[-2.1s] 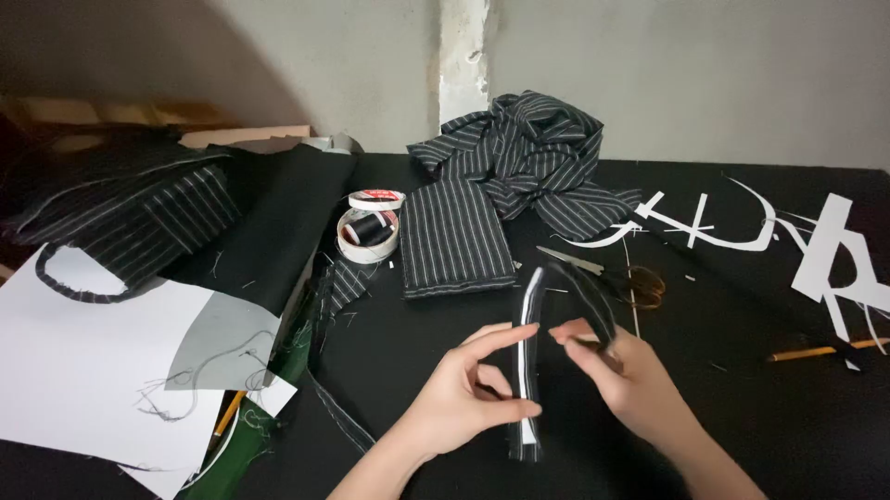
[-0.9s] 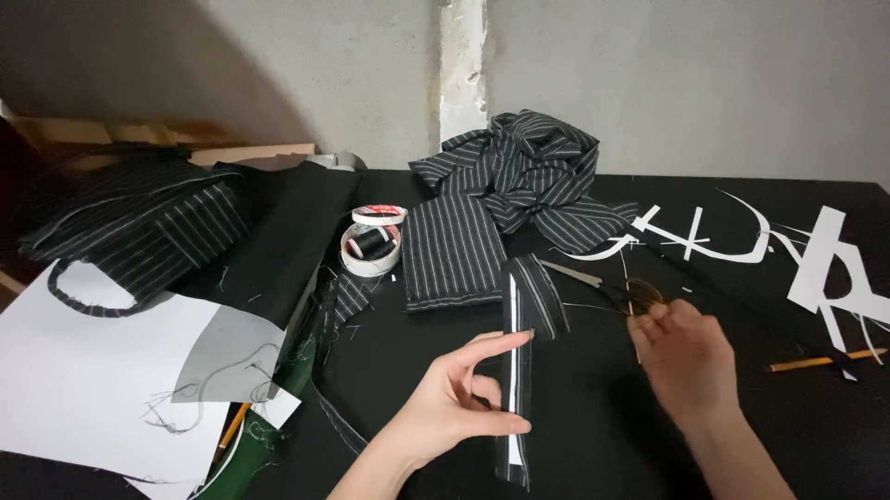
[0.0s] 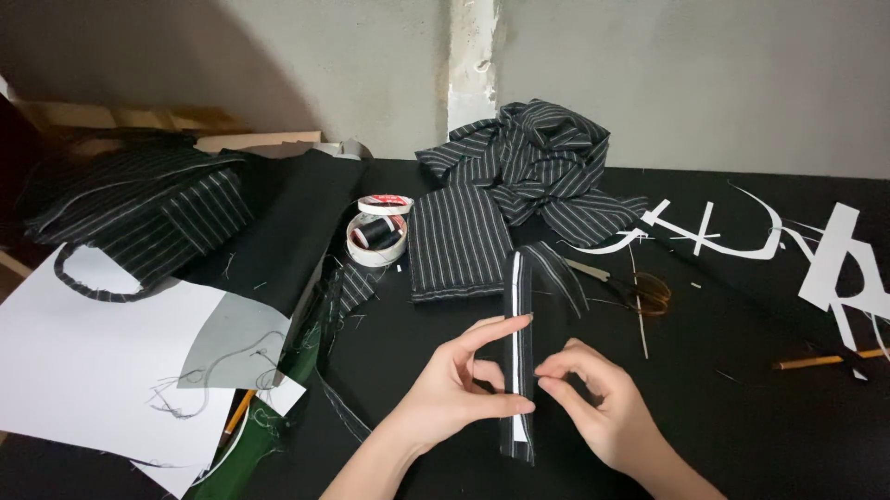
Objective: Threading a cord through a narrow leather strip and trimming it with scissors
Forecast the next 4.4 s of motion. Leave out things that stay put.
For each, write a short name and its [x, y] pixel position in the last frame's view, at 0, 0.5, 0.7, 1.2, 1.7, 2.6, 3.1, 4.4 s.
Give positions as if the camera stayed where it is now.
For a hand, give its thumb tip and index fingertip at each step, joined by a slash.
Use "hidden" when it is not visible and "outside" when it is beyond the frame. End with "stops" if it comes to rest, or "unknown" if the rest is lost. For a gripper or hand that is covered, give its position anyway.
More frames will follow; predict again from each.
narrow pinstriped fabric strip with white lining: [517, 333] [521, 336] [526, 338] [526, 348] [524, 351] [515, 342] [518, 344] [530, 349]
sewing needle with black thread: [535, 376] [535, 381] hidden hidden hidden [552, 366] [534, 390] hidden
left hand: [529, 411]/[530, 322] [531, 415]/[533, 326] [532, 417]/[538, 335] [529, 421]/[535, 359] [530, 428]/[534, 359] [525, 416]/[527, 346] [529, 418]/[531, 347] [523, 418]/[546, 352]
right hand: [546, 381]/[535, 378] [540, 383]/[536, 395] [536, 389]/[531, 395] [528, 400]/[527, 406] [527, 405]/[522, 392] [573, 364]/[555, 370] [554, 389]/[550, 393] [549, 408]/[543, 415]

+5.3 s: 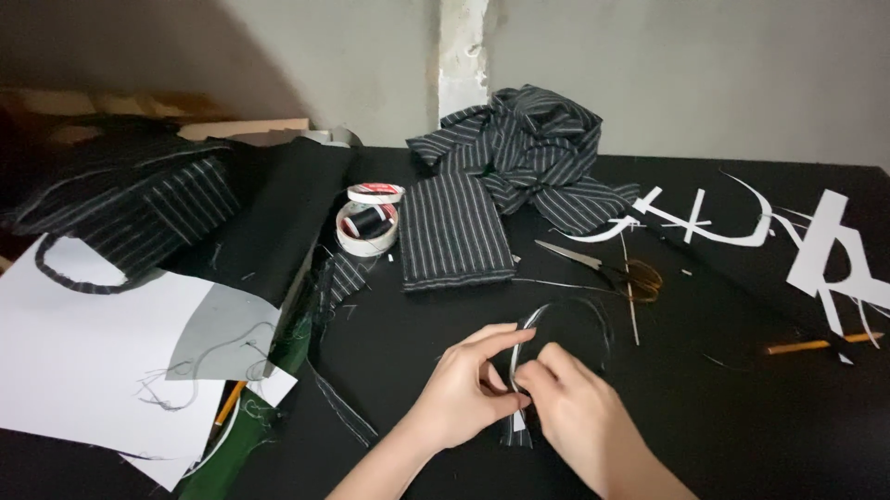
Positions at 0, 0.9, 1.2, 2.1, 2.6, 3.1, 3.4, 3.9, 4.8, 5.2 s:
narrow pinstriped fabric strip with white lining: [521, 340] [520, 327] [527, 339] [506, 329] [505, 322] [513, 328] [514, 329] [525, 338] [515, 334] [521, 339]
sewing needle with black thread: hidden hidden hidden [600, 309] [548, 350] [527, 382] [528, 381] hidden hidden hidden
left hand: [521, 404]/[535, 340] [527, 409]/[533, 320] [529, 423]/[543, 332] [512, 408]/[520, 312] [515, 400]/[516, 305] [523, 406]/[526, 314] [523, 404]/[527, 316] [526, 412]/[539, 336] [520, 408]/[530, 322] [524, 408]/[535, 336]
right hand: [530, 395]/[529, 387] [540, 378]/[531, 369] [542, 386]/[529, 375] [608, 320]/[604, 325] [569, 352]/[560, 351] [529, 380]/[528, 388] [529, 381]/[527, 388] [531, 385]/[532, 395] stops

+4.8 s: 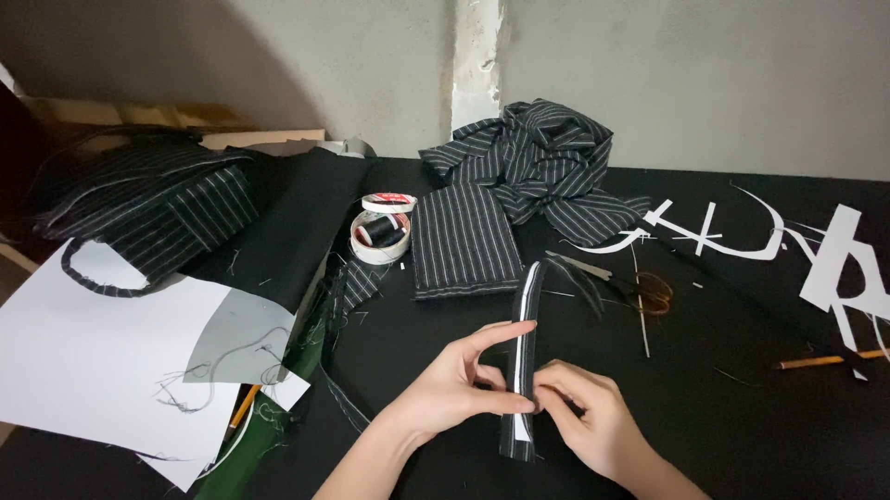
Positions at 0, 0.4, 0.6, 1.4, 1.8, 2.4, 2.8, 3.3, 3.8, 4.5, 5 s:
narrow pinstriped fabric strip with white lining: [523, 337] [529, 343] [523, 343] [516, 342] [513, 344] [509, 323] [519, 320] [547, 324] [550, 332] [549, 337] [532, 320]
left hand: [529, 410]/[538, 327] [533, 411]/[543, 340] [528, 412]/[537, 342] [525, 411]/[528, 339] [524, 412]/[525, 348] [516, 395]/[516, 325] [525, 396]/[528, 329] [541, 399]/[537, 366] [547, 396]/[557, 389] [546, 403]/[553, 388] [526, 387]/[540, 351]
right hand: [534, 388]/[530, 402] [536, 388]/[535, 402] [531, 392]/[523, 397] [523, 396]/[528, 377] [518, 398]/[513, 388] [666, 330]/[653, 346] [561, 367]/[553, 373] [549, 364]/[543, 371] [553, 362]/[549, 368] [562, 356]/[558, 367] [640, 317]/[632, 323]

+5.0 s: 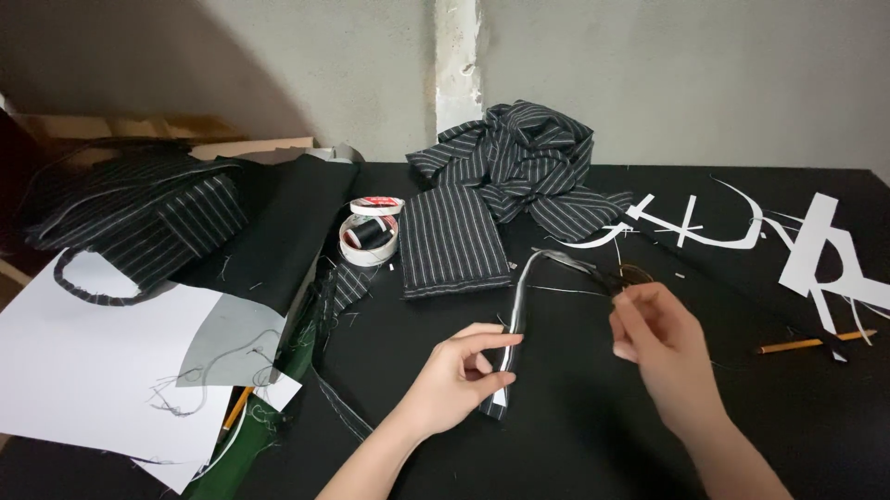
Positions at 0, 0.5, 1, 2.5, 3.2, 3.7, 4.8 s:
narrow pinstriped fabric strip with white lining: [516, 312] [507, 326] [514, 338] [516, 361] [510, 337] stops
sewing needle with black thread: [616, 289] [534, 353] [527, 361] hidden hidden hidden hidden
left hand: [511, 378]/[524, 342] [512, 375]/[517, 330] [519, 384]/[527, 338] [519, 387]/[537, 355] [519, 373]/[521, 327] [528, 388]/[532, 331] [521, 389]/[523, 329]
right hand: [619, 305]/[611, 311] [561, 351]/[544, 352] [551, 363]/[541, 364] [535, 394]/[531, 377] [528, 357]/[526, 344] [531, 366]/[528, 361] [557, 345]/[574, 357]

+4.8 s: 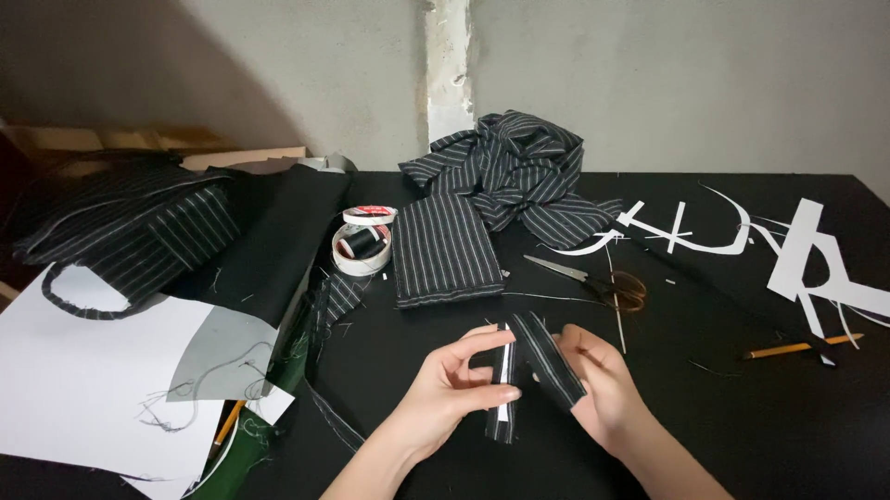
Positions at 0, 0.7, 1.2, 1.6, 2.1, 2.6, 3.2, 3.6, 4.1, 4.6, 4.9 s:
narrow pinstriped fabric strip with white lining: [508, 347] [479, 342] [484, 331] [478, 297] [495, 306] [508, 315] [505, 337] [505, 340] [512, 356] [505, 367] [504, 374]
sewing needle with black thread: hidden [538, 361] [543, 348] [547, 338] [534, 352] [519, 369] hidden hidden hidden hidden hidden
left hand: [514, 399]/[515, 338] [495, 391]/[502, 331] [495, 383]/[499, 319] [494, 355]/[481, 311] [509, 374]/[509, 323] [513, 388]/[513, 328] [511, 390]/[512, 329] [512, 392]/[514, 332] [515, 395]/[520, 348] [512, 401]/[515, 366] [514, 407]/[517, 370]
right hand: [550, 353]/[566, 365] [559, 346]/[570, 352] [603, 306]/[598, 310] [550, 340]/[551, 361] [532, 371]/[519, 357] [526, 372]/[516, 377] [525, 374]/[514, 379] [523, 376]/[514, 385] [520, 381]/[512, 392] [515, 389]/[511, 402] [514, 391]/[512, 402]

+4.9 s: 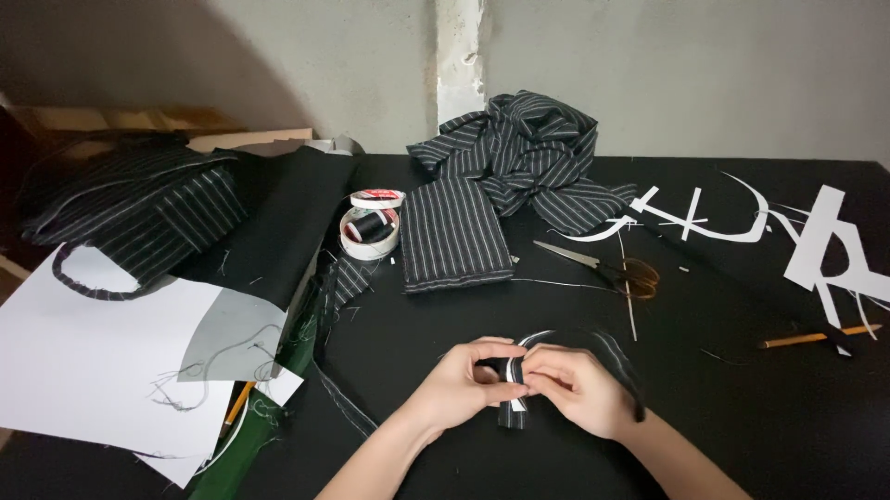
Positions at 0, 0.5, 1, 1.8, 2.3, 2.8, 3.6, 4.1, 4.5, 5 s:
narrow pinstriped fabric strip with white lining: [515, 361] [516, 359] [512, 353] [529, 339] [538, 357] [530, 377] [533, 367] [495, 342] [504, 356] [504, 365]
left hand: [525, 394]/[528, 358] [526, 389]/[528, 350] [524, 385]/[524, 336] [505, 365]/[535, 347] [532, 379]/[534, 362] [537, 373]/[538, 342] [549, 396]/[540, 356] [508, 342]/[517, 332] [516, 357]/[532, 350] [523, 369]/[523, 362]
right hand: [524, 379]/[522, 389] [520, 377]/[516, 380] [602, 335]/[583, 339] [566, 344]/[559, 333] [557, 349]/[552, 334] [559, 349]/[561, 355] [557, 346]/[561, 358] [606, 316]/[590, 325] [587, 339]/[573, 349] [559, 362]/[566, 373]

